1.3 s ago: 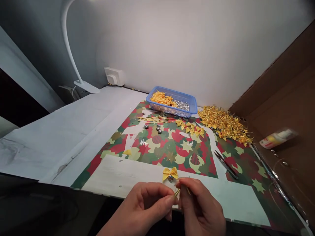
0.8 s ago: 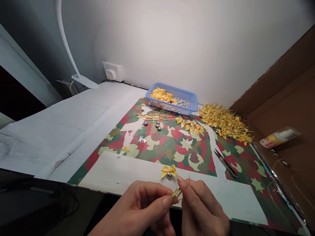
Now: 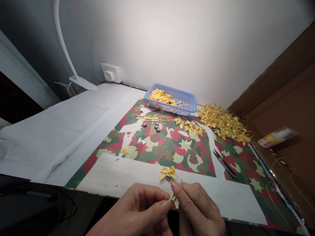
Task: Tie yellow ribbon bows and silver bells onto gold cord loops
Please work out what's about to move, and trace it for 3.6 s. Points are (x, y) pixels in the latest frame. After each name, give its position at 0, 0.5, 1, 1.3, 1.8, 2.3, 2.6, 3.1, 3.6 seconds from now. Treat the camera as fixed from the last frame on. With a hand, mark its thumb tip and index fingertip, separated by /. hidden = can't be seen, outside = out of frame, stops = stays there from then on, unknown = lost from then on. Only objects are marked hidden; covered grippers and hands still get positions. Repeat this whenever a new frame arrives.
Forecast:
gold cord loop: (173, 197) (173, 200) (173, 204) (174, 204) (173, 198) (165, 183) (169, 183) stops
sewing needle with thread: (182, 183) (190, 175) hidden hidden hidden hidden hidden hidden hidden
left hand: (180, 202)/(175, 226) (174, 203)/(173, 215) (168, 209)/(174, 221) (171, 209)/(173, 219) (175, 200)/(176, 215) (164, 181)/(165, 191) (166, 183)/(168, 191) (163, 183)/(171, 194) (157, 187)/(173, 194)
right hand: (181, 197)/(173, 183) (186, 196)/(180, 183) (177, 201)/(180, 215) (180, 200)/(182, 212) (179, 197)/(179, 207) (174, 166)/(176, 177) (173, 169)/(173, 181) (168, 192)/(164, 190) (177, 184)/(170, 188)

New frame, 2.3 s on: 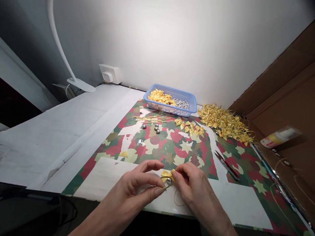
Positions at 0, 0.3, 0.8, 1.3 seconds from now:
gold cord loop: (166, 187) (171, 189) stops
left hand: (165, 186)/(166, 196) (167, 188)/(169, 197) (164, 188)/(173, 200) (159, 192)/(175, 200)
right hand: (176, 169)/(177, 180) (175, 173)/(174, 184) (170, 197)/(165, 195) (178, 188)/(171, 193)

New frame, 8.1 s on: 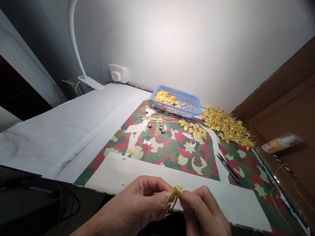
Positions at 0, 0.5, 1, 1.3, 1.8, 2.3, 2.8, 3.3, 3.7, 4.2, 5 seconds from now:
gold cord loop: (170, 205) (167, 206) (169, 204) (170, 204) (171, 205) (172, 208) (172, 209) (174, 202) (173, 213) (175, 221) outside
yellow ribbon bow with silver bell: (176, 193) (173, 194) (175, 192) (177, 192) (176, 194) (177, 197) (176, 197) (178, 190) (177, 197) (173, 192) (185, 226)
left hand: (175, 194)/(171, 199) (175, 195)/(171, 202) (178, 192)/(173, 198) (180, 191)/(174, 197) (181, 193)/(174, 199) (183, 196)/(176, 199) (181, 194)/(176, 201) (180, 186)/(174, 197) (174, 191)/(172, 209) (172, 196)/(171, 213) (178, 223)/outside

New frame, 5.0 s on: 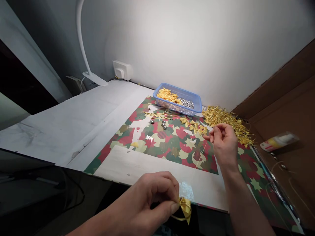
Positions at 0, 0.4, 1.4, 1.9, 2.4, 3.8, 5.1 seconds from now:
gold cord loop: (180, 218) (175, 205) (177, 199) (173, 197) (172, 202) (175, 207) (174, 208)
yellow ribbon bow with silver bell: (185, 207) (181, 192) (177, 183) (174, 183) (170, 185) (174, 196) (176, 193)
sewing needle with thread: (204, 126) hidden hidden (222, 139) hidden hidden hidden
left hand: (179, 205)/(173, 220) (180, 192)/(174, 201) (181, 187)/(177, 191) (174, 185)/(171, 192) (173, 187)/(164, 195) (170, 197)/(172, 204) (176, 193)/(175, 205)
right hand: (214, 127)/(215, 129) (192, 186)/(185, 196) (185, 183)/(180, 198) (245, 139)/(245, 130) (196, 187)/(194, 174) (180, 188)/(180, 207) (180, 188)/(181, 205)

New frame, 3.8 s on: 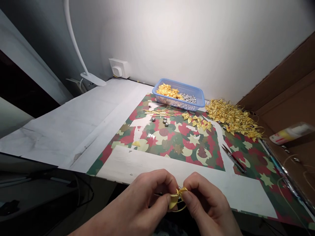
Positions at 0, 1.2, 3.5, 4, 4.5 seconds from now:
yellow ribbon bow with silver bell: (177, 197) (179, 194) (175, 184) stops
left hand: (174, 197)/(176, 205) (179, 194)/(179, 207) (181, 186)/(177, 195) (181, 184)/(177, 195) (178, 186)/(178, 195)

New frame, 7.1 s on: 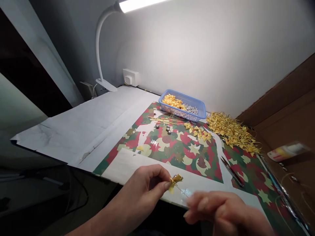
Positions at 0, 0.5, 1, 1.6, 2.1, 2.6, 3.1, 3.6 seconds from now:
gold cord loop: hidden hidden (171, 203) (168, 184) (167, 185) (166, 186) stops
yellow ribbon bow with silver bell: (175, 182) (177, 192) (177, 190) (170, 176) (173, 177) (176, 178) (168, 183) (169, 184)
left hand: (172, 180)/(169, 187) (175, 188)/(172, 197) (176, 192)/(177, 180) (168, 173)/(170, 176) unknown

